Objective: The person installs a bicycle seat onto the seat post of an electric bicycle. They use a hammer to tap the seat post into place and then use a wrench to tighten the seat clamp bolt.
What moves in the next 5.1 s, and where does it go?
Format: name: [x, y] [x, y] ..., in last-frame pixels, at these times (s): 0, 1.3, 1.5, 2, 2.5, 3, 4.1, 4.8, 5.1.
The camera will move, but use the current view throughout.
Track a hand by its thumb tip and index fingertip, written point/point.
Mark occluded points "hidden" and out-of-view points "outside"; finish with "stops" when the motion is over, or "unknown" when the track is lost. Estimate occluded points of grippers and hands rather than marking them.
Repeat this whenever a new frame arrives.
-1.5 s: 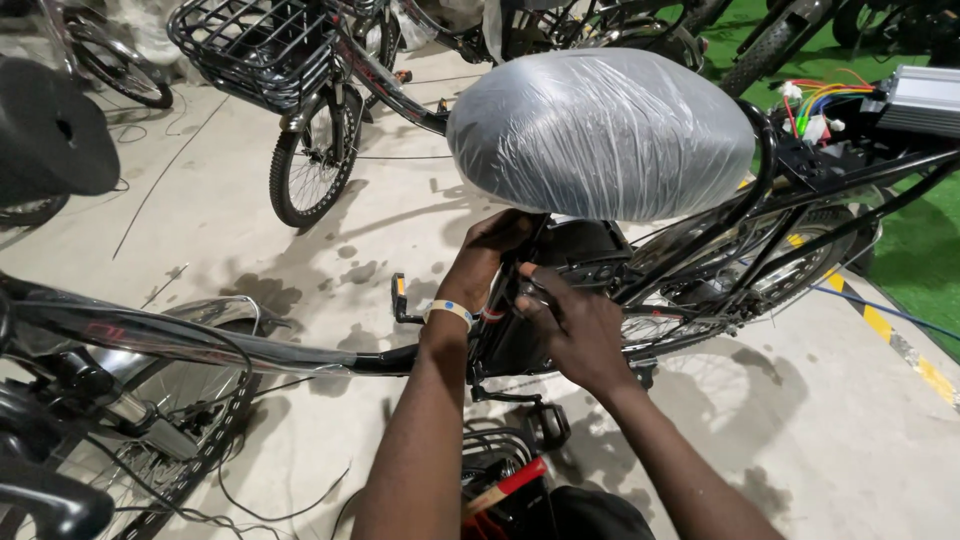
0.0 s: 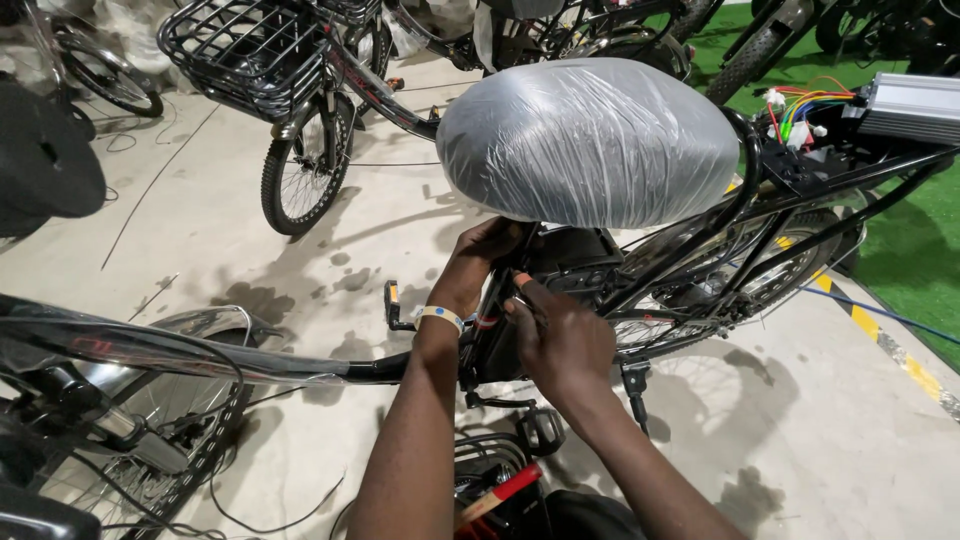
plastic-wrapped bicycle seat: [588, 143] [588, 143] [588, 143] [594, 156] [599, 159] [599, 158] [564, 139] [551, 170] [541, 169]
hex key set: [521, 300] [519, 314] [624, 343] [727, 230] [744, 224] [739, 223] [529, 6] [521, 47] [514, 50]
left hand: [515, 232]/[524, 218] [518, 236]/[531, 223] [517, 230]/[525, 215] [519, 115]/[491, 118] [552, 122]/[494, 129] [594, 120]/[514, 103] [528, 82]/[481, 215] [553, 21]/[512, 182] [538, 0]/[498, 158]
right hand: [513, 305]/[519, 281] [544, 306]/[506, 302] [636, 313]/[613, 303] [766, 138]/[731, 178] [767, 127]/[741, 162] [747, 135]/[722, 161] [519, 10]/[513, 9] [492, 43]/[520, 76] [489, 45]/[519, 76]

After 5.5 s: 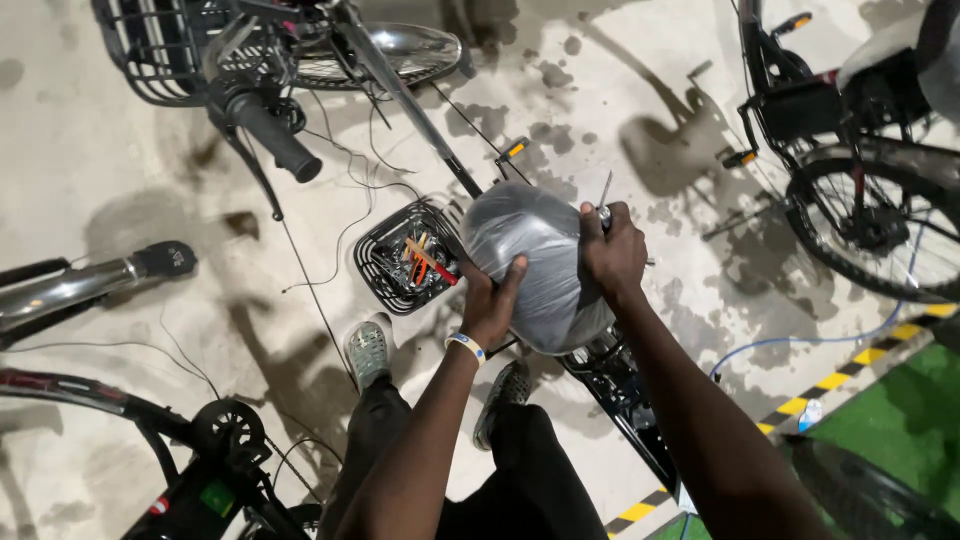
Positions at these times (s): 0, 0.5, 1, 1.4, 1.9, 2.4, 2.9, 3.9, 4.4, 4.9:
plastic-wrapped bicycle seat: [540, 266] [548, 327] [534, 336] stops
hex key set: [605, 214] [633, 397] [454, 397] [452, 386] [423, 345] [418, 323] [422, 314] [431, 310] [435, 309] [426, 316]
left hand: [527, 258]/[476, 253] [494, 357]/[479, 331] [470, 315]/[459, 312] [491, 288]/[482, 283] [486, 282]/[495, 288] [469, 287]/[482, 290] [463, 293]/[476, 293] [460, 295]/[468, 293] [461, 296]/[466, 292] [456, 298]/[462, 287]
right hand: [586, 205]/[598, 225] [629, 395]/[636, 390] [469, 401]/[474, 388] [463, 384]/[464, 373] [424, 331]/[441, 330] [412, 315]/[426, 318] [417, 318]/[426, 314] [434, 317]/[444, 310] [431, 319]/[447, 306] [421, 311]/[436, 314]

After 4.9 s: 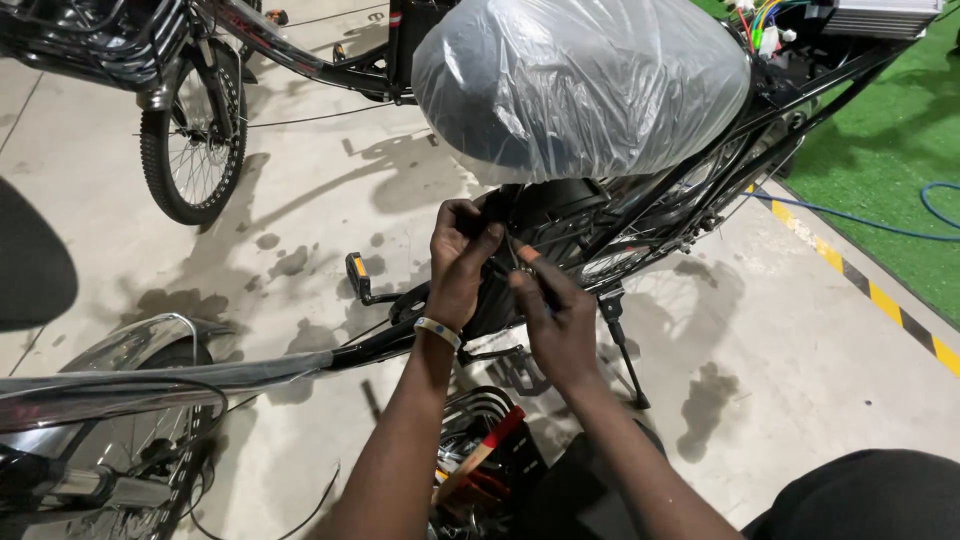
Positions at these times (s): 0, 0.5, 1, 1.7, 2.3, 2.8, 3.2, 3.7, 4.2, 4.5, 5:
hex key set: [525, 270] [518, 260] [514, 247] [524, 256] [526, 251] [517, 258] [529, 273] [525, 255] [531, 252] [530, 254] [512, 268]
left hand: [498, 226]/[480, 217] [498, 222]/[502, 204] [490, 225]/[499, 224] [492, 224]/[492, 232] [502, 227]/[482, 206] [504, 224]/[488, 202] [500, 227]/[479, 230] [499, 222]/[480, 228] [496, 223]/[482, 208] stops
right hand: [516, 278]/[524, 249] [524, 265]/[516, 248] [507, 262]/[512, 239] [519, 267]/[514, 240] [522, 263]/[518, 235] [533, 261]/[520, 231] [511, 282]/[518, 241] [523, 267]/[523, 245] [507, 262]/[514, 235] [521, 257]/[522, 228] [527, 263]/[512, 244]

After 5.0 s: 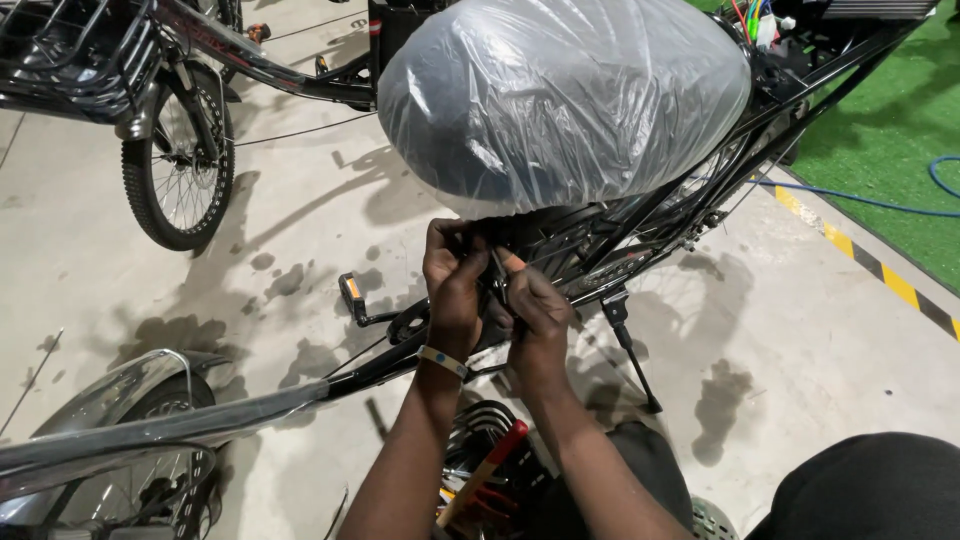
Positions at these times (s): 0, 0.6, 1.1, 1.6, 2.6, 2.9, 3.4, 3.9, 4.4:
left hand: [488, 246]/[468, 230] [488, 251]/[479, 248] [485, 253]/[494, 236] [482, 249]/[491, 233] [484, 248]/[475, 244] [486, 256]/[492, 244] [483, 256]/[492, 234] [482, 251]/[491, 232] [485, 246]/[469, 236]
right hand: [516, 281]/[502, 261] [510, 300]/[517, 268] [497, 308]/[499, 279] [521, 280]/[518, 279] [524, 282]/[504, 269] [502, 304]/[504, 273] [515, 300]/[509, 281] [517, 299]/[502, 277] [508, 293]/[506, 265]

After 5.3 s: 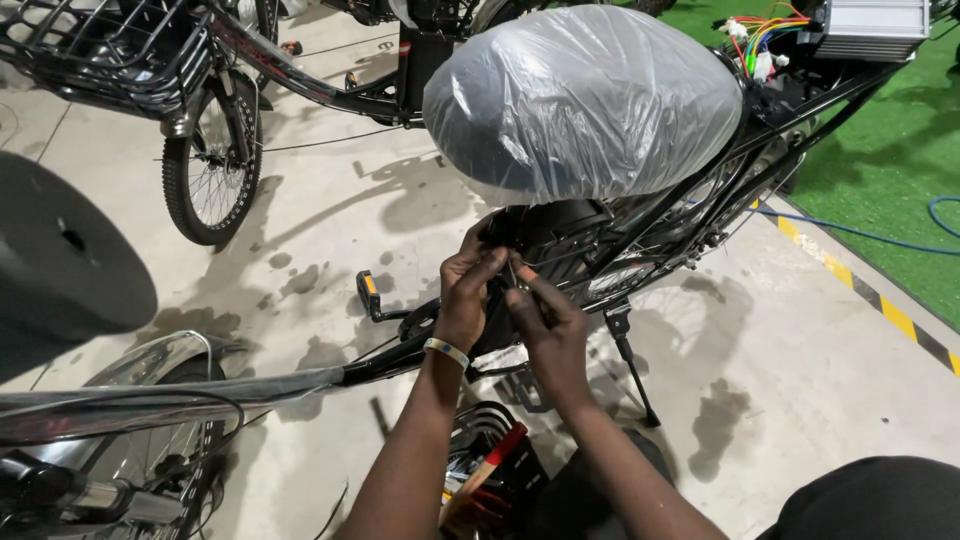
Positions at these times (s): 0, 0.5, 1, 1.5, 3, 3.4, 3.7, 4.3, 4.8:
right hand: [512, 300]/[519, 272] [534, 289]/[518, 274] [522, 287]/[524, 286] [524, 295]/[525, 273] [516, 288]/[521, 257] [523, 284]/[521, 261] [525, 283]/[521, 258] [529, 284]/[521, 263] [517, 289]/[521, 267]

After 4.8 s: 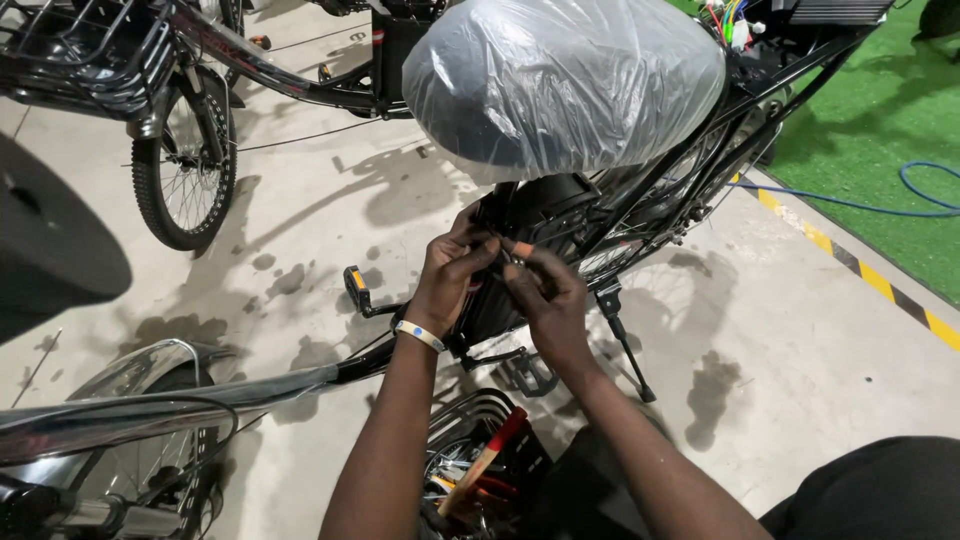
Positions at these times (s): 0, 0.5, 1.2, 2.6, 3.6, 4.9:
left hand: [494, 240]/[503, 230] [494, 237]/[506, 231] [482, 230]/[474, 220] [492, 232]/[470, 222] [496, 236]/[500, 216] [488, 232]/[464, 220]

